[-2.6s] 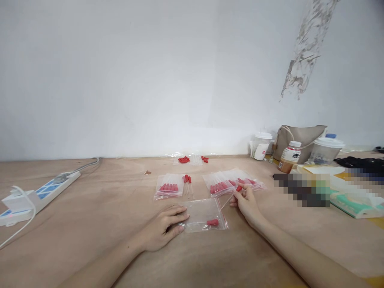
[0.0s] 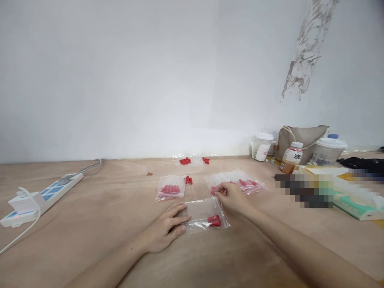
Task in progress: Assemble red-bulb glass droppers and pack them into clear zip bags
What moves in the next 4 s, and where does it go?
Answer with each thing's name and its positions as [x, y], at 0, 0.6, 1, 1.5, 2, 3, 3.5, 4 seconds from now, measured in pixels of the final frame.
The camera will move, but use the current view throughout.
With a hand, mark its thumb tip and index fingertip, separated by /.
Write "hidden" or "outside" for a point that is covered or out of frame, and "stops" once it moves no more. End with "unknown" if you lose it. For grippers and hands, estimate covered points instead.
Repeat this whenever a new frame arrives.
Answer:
glass dropper with red bulb: [192, 187] [196, 180] [242, 189] [221, 206] [208, 211] [203, 215] stops
glass dropper with red bulb: [188, 186] [188, 186] [188, 186] [188, 186] [188, 186] [188, 186] [191, 184] [234, 191]
right hand: [218, 193]/[216, 195] [195, 180]/[195, 175] [238, 185]/[247, 174] [231, 195]/[232, 195] [222, 210]/[222, 207] [204, 189]/[203, 189] [190, 183]/[190, 180] [237, 184]/[245, 179]

